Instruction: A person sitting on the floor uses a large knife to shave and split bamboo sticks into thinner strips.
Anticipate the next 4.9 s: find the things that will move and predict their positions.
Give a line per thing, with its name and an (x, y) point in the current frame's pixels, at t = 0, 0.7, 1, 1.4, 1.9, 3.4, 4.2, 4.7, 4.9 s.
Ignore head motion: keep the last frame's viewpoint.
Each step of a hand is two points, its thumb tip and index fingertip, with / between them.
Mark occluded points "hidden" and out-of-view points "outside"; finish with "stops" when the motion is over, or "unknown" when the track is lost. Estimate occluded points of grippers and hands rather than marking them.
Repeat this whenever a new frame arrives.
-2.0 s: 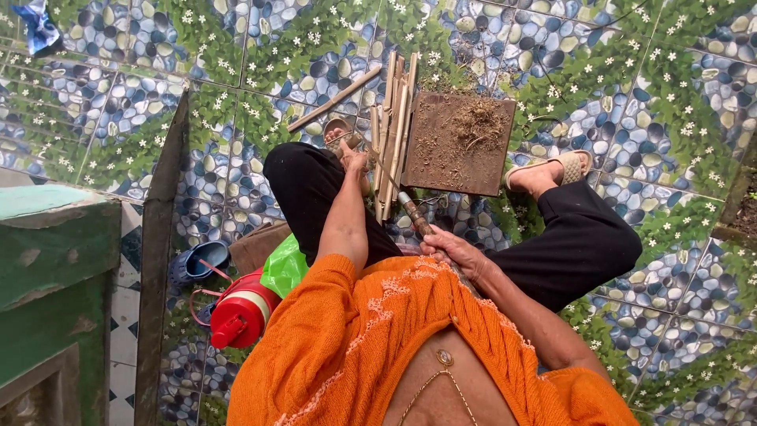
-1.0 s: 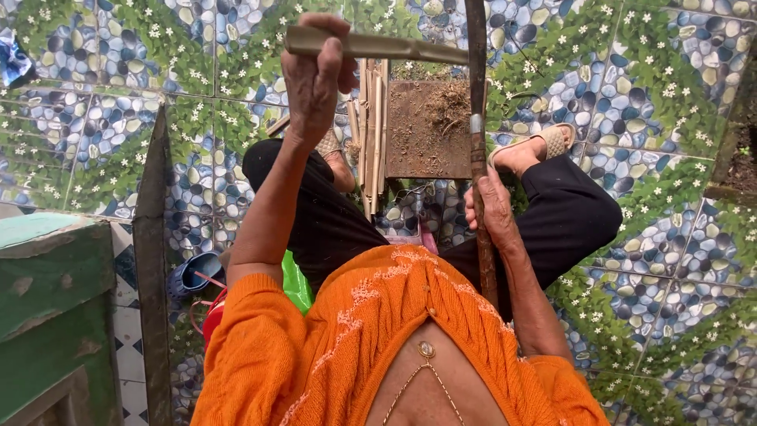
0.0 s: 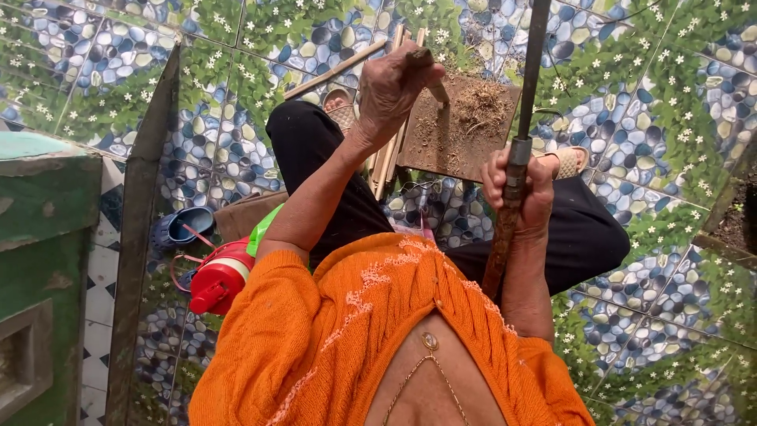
large curved knife with wooden handle: (523, 136) (493, 144) (476, 139) (476, 143) (448, 149) (457, 150) stops
greenish-brown bamboo stick: (433, 80) (384, 96) (374, 101) (379, 93) (430, 88) (448, 100) (447, 76) (446, 68) (443, 68)
left hand: (437, 65)/(430, 72) (328, 69)/(329, 69) (308, 78)/(310, 77) (340, 77)/(343, 75) (417, 69)/(414, 67) (446, 115)/(433, 92) (449, 75)/(432, 59) (445, 55)/(419, 48) (439, 52)/(413, 49)
right hand: (530, 160)/(502, 165) (511, 147)/(488, 150) (474, 155)/(462, 143) (469, 158)/(463, 155) (450, 165)/(447, 155) (454, 169)/(458, 168) (459, 163)/(463, 165) stops

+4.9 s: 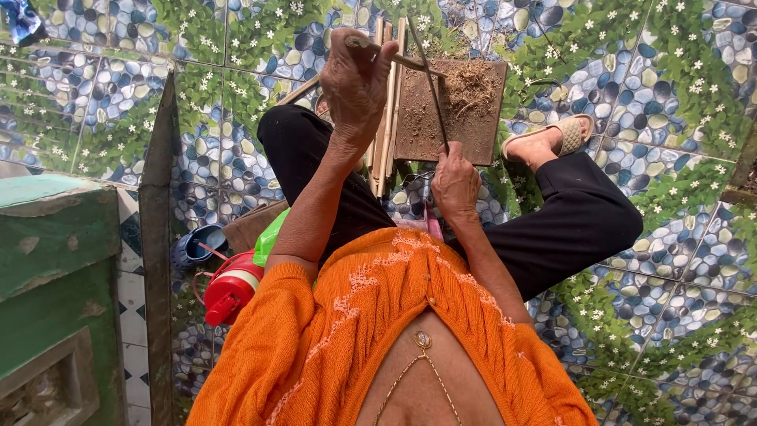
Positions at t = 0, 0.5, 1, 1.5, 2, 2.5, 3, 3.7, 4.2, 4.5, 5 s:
large curved knife with wooden handle: (444, 133) (443, 131) (447, 127) (448, 126) (443, 123) (443, 118) (437, 106) (447, 103) (448, 100) (445, 95) (448, 93)
greenish-brown bamboo stick: (400, 59) (394, 58) (389, 57) (386, 56) (384, 57) (383, 57) (381, 55) (375, 55) stops
left hand: (392, 44)/(366, 45) (381, 38)/(353, 45) (375, 39)/(346, 46) (370, 35)/(345, 44) (365, 37)/(340, 45) (362, 35)/(340, 46) (361, 32)/(336, 41) (352, 31)/(329, 41) (350, 30)/(326, 43) stops
right hand: (443, 151)/(447, 152) (444, 147)/(447, 151) (448, 141)/(451, 149) (449, 140)/(451, 147) (443, 139)/(449, 144) (445, 128)/(446, 135) (438, 118)/(440, 123) (446, 114)/(450, 122) (449, 112)/(451, 119) (447, 107)/(448, 115) (453, 110)/(449, 112)

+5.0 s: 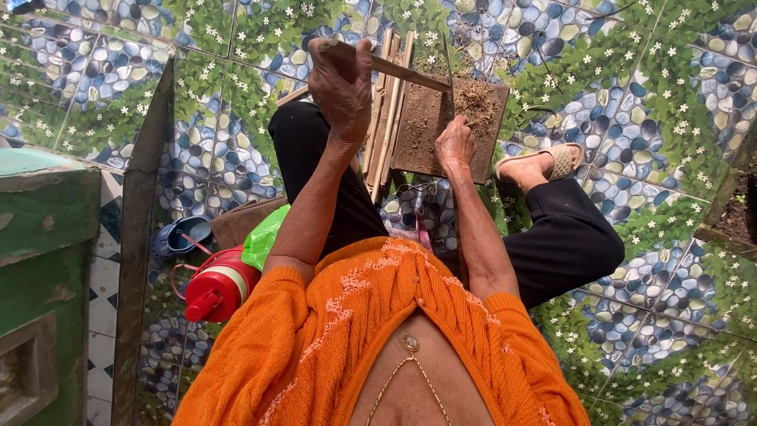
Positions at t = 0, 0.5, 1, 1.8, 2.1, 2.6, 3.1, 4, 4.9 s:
large curved knife with wooden handle: (453, 110) (454, 110) (432, 119) (435, 124) (428, 129) (426, 129) (428, 126) (449, 124) (450, 122)
greenish-brown bamboo stick: (388, 67) (387, 70) (397, 77) (400, 78) (400, 78) (399, 79) (393, 79) (399, 72) (396, 70)
left hand: (367, 41)/(342, 51) (366, 45)/(343, 54) (387, 61)/(367, 65) (390, 63)/(368, 66) (391, 63)/(369, 64) (384, 63)/(362, 69) (375, 59)/(351, 67) (386, 50)/(363, 59) (389, 48)/(363, 54)
right hand: (455, 127)/(451, 129) (453, 132)/(453, 129) (433, 134)/(434, 131) (435, 137)/(439, 138) (427, 145)/(433, 142) (427, 146)/(428, 143) (428, 143)/(430, 143) (448, 137)/(451, 141) (442, 144)/(453, 137)

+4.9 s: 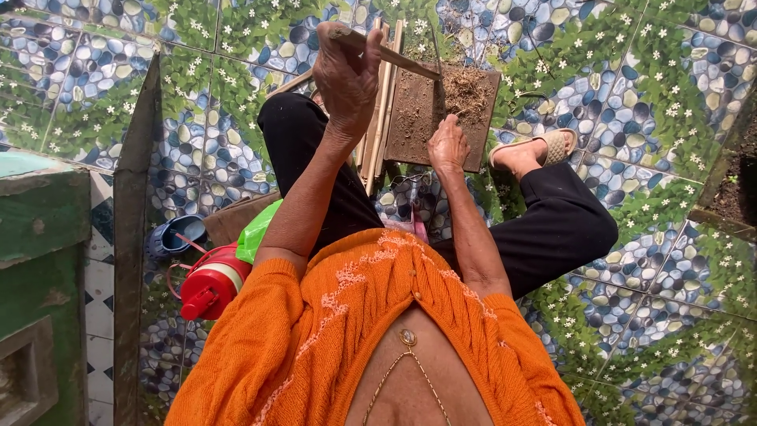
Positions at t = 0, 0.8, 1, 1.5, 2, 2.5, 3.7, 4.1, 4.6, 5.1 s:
large curved knife with wooden handle: (444, 109) (444, 103) (445, 103) (445, 99) (445, 101) (436, 105) (418, 116) (436, 117) (416, 116) (420, 117)
greenish-brown bamboo stick: (386, 54) (383, 54) (380, 52) (377, 48) (370, 46) (380, 58) (378, 66) stops
left hand: (377, 31)/(351, 39) (372, 31)/(347, 39) (362, 29)/(340, 35) (358, 22)/(334, 31) (339, 16)/(317, 21) (372, 43)/(352, 42) (361, 51)/(335, 56) (352, 52)/(329, 58) (354, 52)/(330, 58) (358, 53)/(334, 59)
right hand: (435, 132)/(446, 125) (442, 129)/(444, 122) (447, 124)/(444, 122) (444, 123)/(447, 116) (445, 124)/(449, 118) (439, 123)/(436, 123) (420, 132)/(421, 131) (439, 131)/(439, 136) (418, 133)/(420, 134) (422, 135)/(424, 133)

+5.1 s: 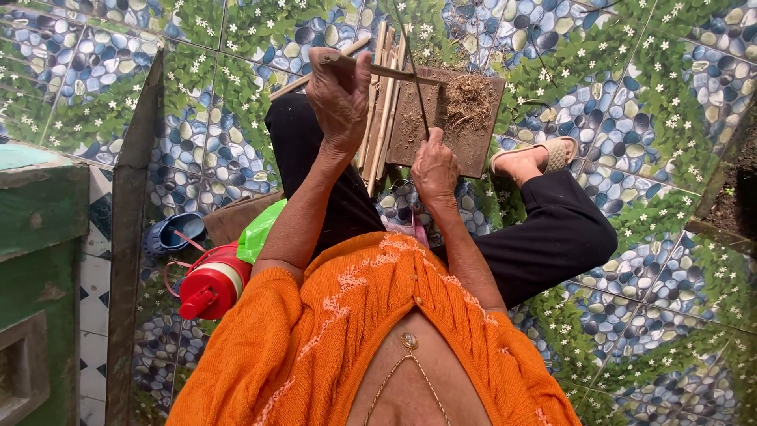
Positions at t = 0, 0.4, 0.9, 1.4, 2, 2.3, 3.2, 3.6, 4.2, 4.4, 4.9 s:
large curved knife with wooden handle: (425, 121) (418, 124) (435, 120) (441, 119) (441, 114) (447, 113) (447, 108) (447, 107) (419, 123) (437, 124) (431, 126)
greenish-brown bamboo stick: (384, 71) (386, 71) (386, 71) (386, 67) (378, 67) (375, 64) (373, 63) (368, 67) (391, 80) stops
left hand: (368, 56)/(343, 62) (370, 55)/(345, 61) (367, 52)/(343, 60) (369, 47)/(343, 57) (356, 45)/(331, 54) (352, 43)/(328, 52) (341, 38)/(318, 49) (339, 45)/(321, 52) (377, 78)/(361, 66) (376, 82)/(362, 67) (377, 74)/(359, 71)
right hand: (426, 139)/(428, 137) (420, 143)/(423, 141) (438, 139)/(439, 142) (442, 134)/(444, 140) (442, 127)/(442, 133) (448, 128)/(449, 133) (448, 131)/(449, 129) (449, 120)/(447, 126) (422, 141)/(423, 137) (437, 140)/(439, 144) (433, 144)/(429, 142)

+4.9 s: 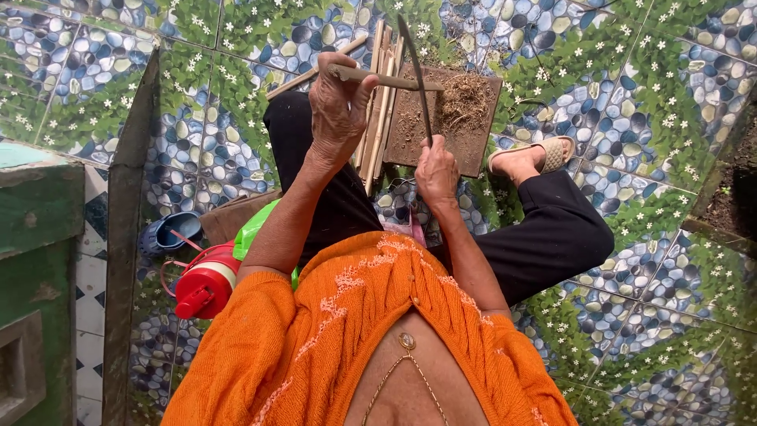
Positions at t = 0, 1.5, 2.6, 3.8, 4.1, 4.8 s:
large curved knife with wooden handle: (427, 125) (416, 142) (421, 146) (431, 145) (418, 155) (420, 152)
greenish-brown bamboo stick: (388, 80) (398, 100) (400, 115) (406, 119) (406, 115) (405, 111)
left hand: (372, 73)/(354, 70) (382, 106)/(375, 94) (383, 132)/(377, 118) (391, 141)/(385, 127) (384, 133)/(377, 120) (383, 129)/(376, 115)
right hand: (429, 144)/(426, 142) (417, 158)/(414, 158) (416, 167)/(415, 165) (430, 170)/(430, 166) (418, 180)/(415, 179) (421, 177)/(419, 175)

